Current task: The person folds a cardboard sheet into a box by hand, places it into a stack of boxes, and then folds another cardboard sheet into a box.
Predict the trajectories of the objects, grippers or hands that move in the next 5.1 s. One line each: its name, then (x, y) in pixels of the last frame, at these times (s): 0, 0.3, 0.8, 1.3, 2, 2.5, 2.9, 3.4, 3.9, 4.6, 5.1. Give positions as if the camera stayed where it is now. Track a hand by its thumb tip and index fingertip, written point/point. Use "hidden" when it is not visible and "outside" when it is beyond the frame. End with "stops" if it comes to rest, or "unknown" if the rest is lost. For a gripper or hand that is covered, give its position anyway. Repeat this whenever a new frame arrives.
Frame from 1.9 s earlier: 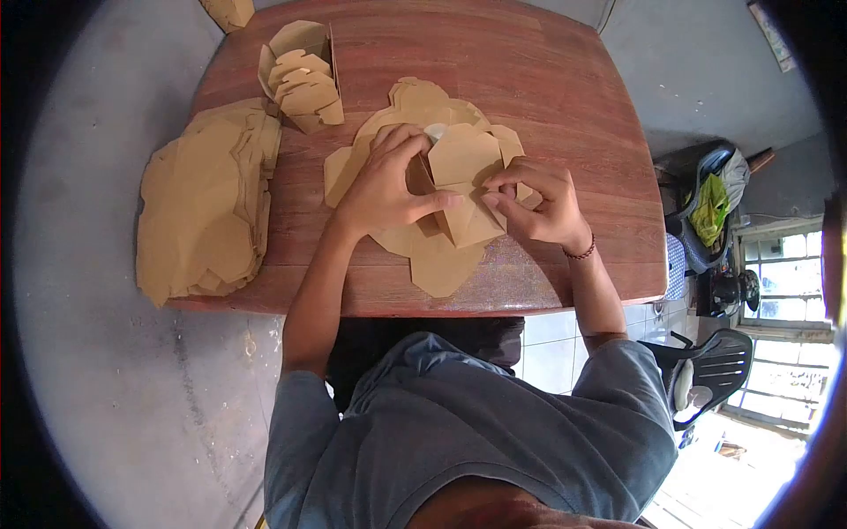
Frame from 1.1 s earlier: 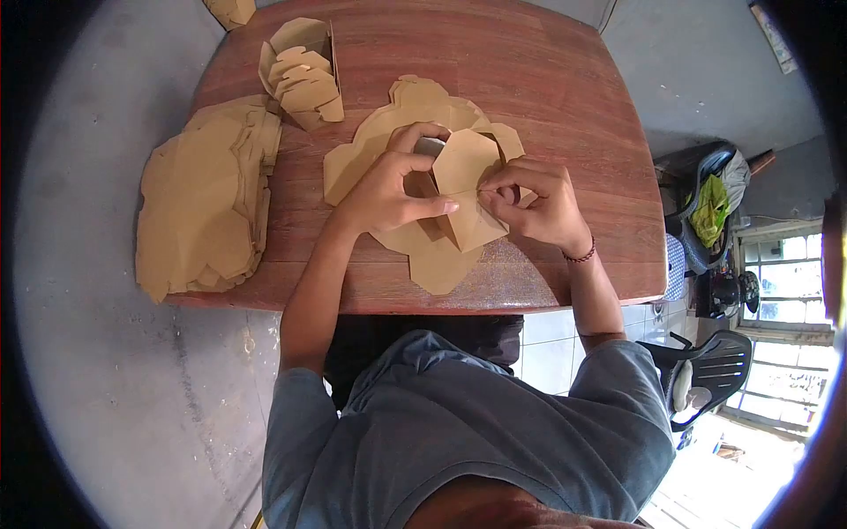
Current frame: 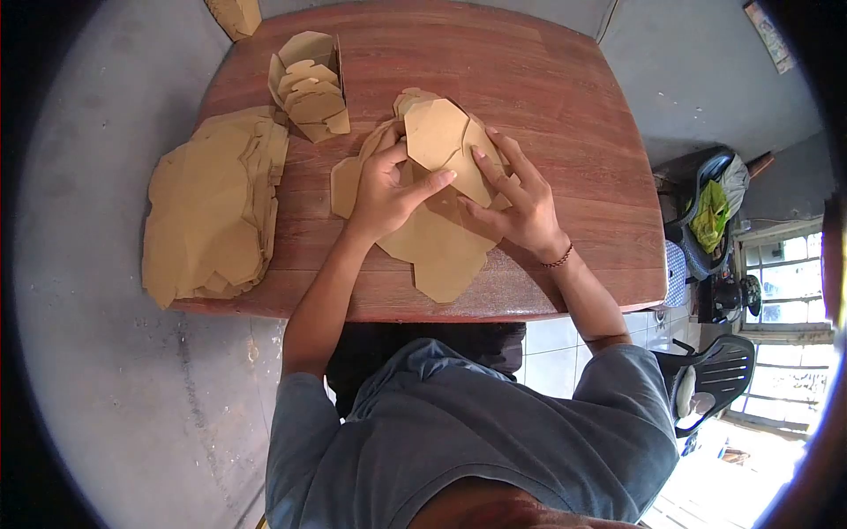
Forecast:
folded brown cardboard box: (457, 156) (458, 156) (445, 168) (444, 175) (444, 176) (501, 116) (463, 149) (477, 160) (484, 169) (494, 172) (500, 170)
left hand: (452, 174)/(449, 148) (449, 172)/(445, 139) (434, 172)/(437, 147) (412, 149)/(447, 143) (406, 156)/(447, 140) (402, 176)/(349, 100) (477, 229)/(455, 164) (441, 194)/(436, 126) (469, 215)/(476, 144) (478, 218)/(495, 171) (481, 217)/(492, 164)
right hand: (465, 204)/(474, 149) (474, 199)/(473, 154) (473, 211)/(460, 173) (468, 216)/(455, 180) (463, 219)/(452, 183) (532, 166)/(546, 117) (519, 213)/(529, 138) (610, 167)/(574, 137) (564, 168)/(512, 161) (558, 170)/(509, 146) (567, 184)/(511, 148)

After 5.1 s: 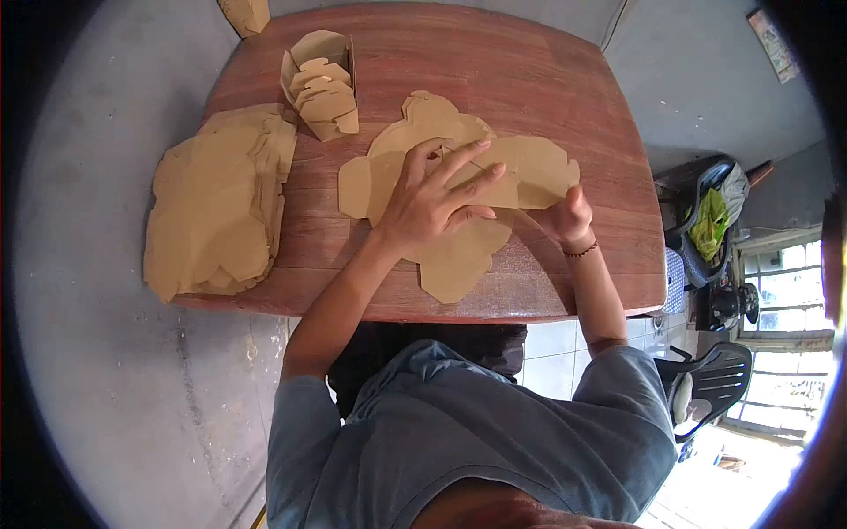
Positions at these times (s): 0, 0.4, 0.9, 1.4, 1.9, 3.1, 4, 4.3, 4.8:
folded brown cardboard box: (510, 173) (492, 152) outside (331, 22) (310, 50) (309, 68) hidden hidden hidden
left hand: (490, 219)/(503, 167) (480, 205)/(472, 148) (315, 96)/(287, 73) (314, 107)/(303, 101) (316, 109)/(310, 102) (305, 107)/(304, 98) (330, 110)/(285, 79) (322, 101)/(282, 73) (324, 105)/(283, 82)
right hand: (574, 188)/(520, 152) (496, 185)/(492, 168) (457, 26)/outside (362, 38)/(361, 24) (352, 62)/(318, 42) (292, 81)/(281, 46) (376, 75)/(376, 13) (429, 112)/(422, 65) (319, 89)/(323, 42)

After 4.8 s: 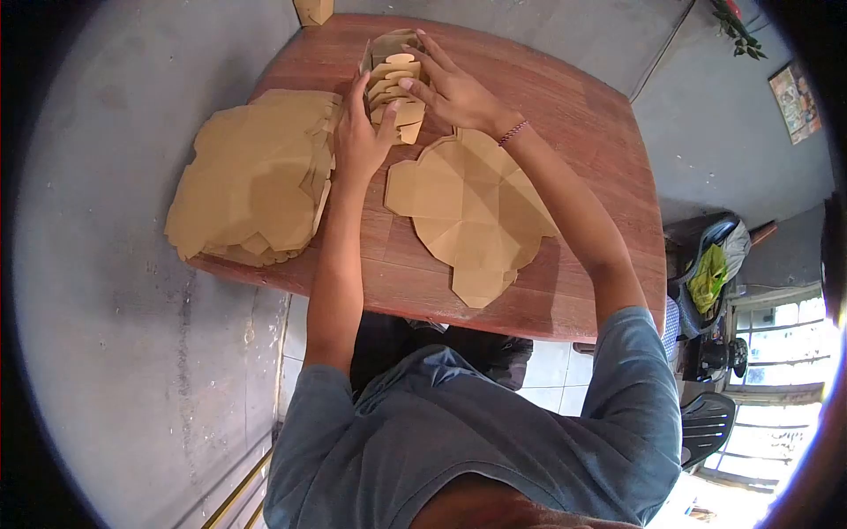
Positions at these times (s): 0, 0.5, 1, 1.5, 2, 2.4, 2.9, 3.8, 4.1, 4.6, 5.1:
stack of nested cardboard boxes: (394, 89) (395, 92) (395, 92) (415, 71) (541, 57) (588, 72) (586, 70) (582, 69) (584, 69) (563, 68) (541, 70)
left hand: (399, 103)/(365, 73) (391, 104)/(345, 70) (378, 139)/(338, 123) (397, 123)/(362, 89) (505, 112)/(508, 64) (487, 107)/(555, 79) (483, 101)/(538, 99) (510, 114)/(543, 104) (542, 170)/(550, 108) (517, 163)/(527, 116) (518, 169)/(509, 112)
right hand: (401, 88)/(408, 47) (449, 96)/(470, 38) (432, 150)/(444, 83) (414, 102)/(419, 69) (561, 74)/(520, 59) (584, 99)/(582, 65) (583, 96)/(578, 78) (578, 90)/(577, 75) (573, 97)/(566, 66) (542, 101)/(553, 63) (533, 107)/(541, 75)

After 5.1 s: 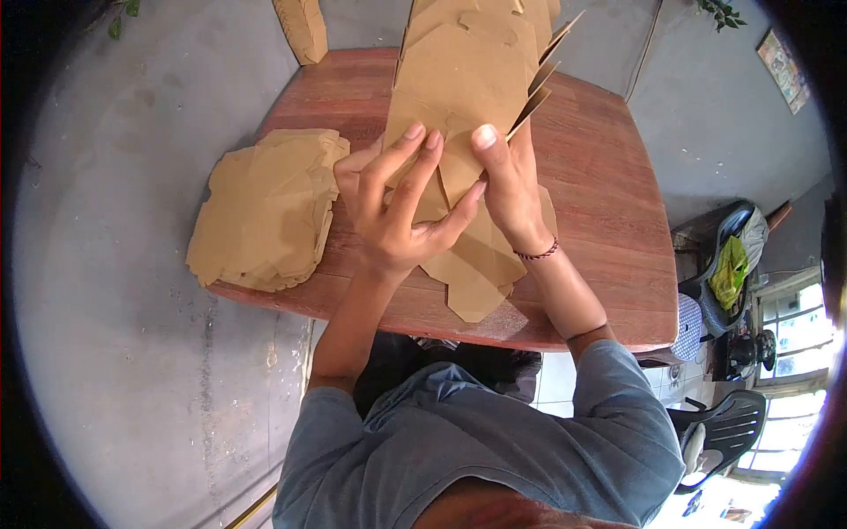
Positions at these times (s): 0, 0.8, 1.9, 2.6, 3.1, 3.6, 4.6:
stack of nested cardboard boxes: (470, 90) (485, 86) (374, 97) (525, 91) (536, 100) (469, 85) (365, 110)
left hand: (470, 185)/(438, 137) (420, 152)/(400, 96) (310, 155)/(354, 116) (511, 199)/(387, 106) unknown
right hand: (460, 127)/(487, 92) (510, 126)/(527, 74) (416, 174)/(451, 95) (586, 145)/(545, 91) (595, 143)/(538, 93) (546, 102)/(493, 81) (526, 193)/(541, 168)

